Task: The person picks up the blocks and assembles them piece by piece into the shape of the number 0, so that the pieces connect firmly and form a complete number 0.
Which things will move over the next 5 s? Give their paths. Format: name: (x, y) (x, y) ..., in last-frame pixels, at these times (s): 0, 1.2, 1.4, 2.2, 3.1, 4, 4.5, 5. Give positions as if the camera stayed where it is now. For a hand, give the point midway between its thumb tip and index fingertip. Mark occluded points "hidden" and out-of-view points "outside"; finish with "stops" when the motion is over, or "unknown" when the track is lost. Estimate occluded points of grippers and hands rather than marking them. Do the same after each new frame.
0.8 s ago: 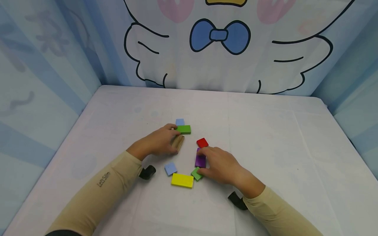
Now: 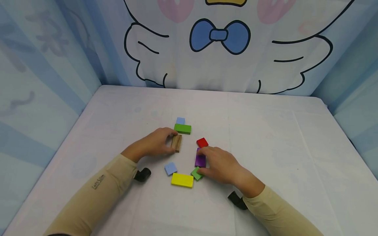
natural wood rectangular block: (176, 144) (173, 148) (173, 149) (174, 153) stops
left hand: (178, 142) (174, 147) (174, 148) (174, 151) stops

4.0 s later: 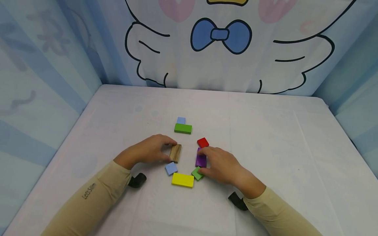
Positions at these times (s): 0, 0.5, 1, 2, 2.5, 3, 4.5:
left hand: (176, 152) (176, 151) (176, 151) (178, 123) (180, 117) stops

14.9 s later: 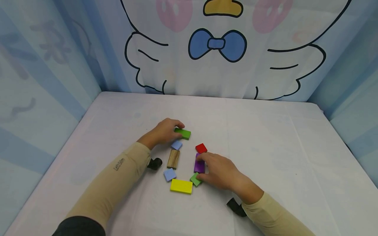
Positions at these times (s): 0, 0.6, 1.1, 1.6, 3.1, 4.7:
green rectangular block: (182, 134) (183, 134) (183, 134) (185, 134) (191, 139) hidden
left hand: (185, 131) (186, 132) (186, 132) (188, 133) (194, 138) unknown

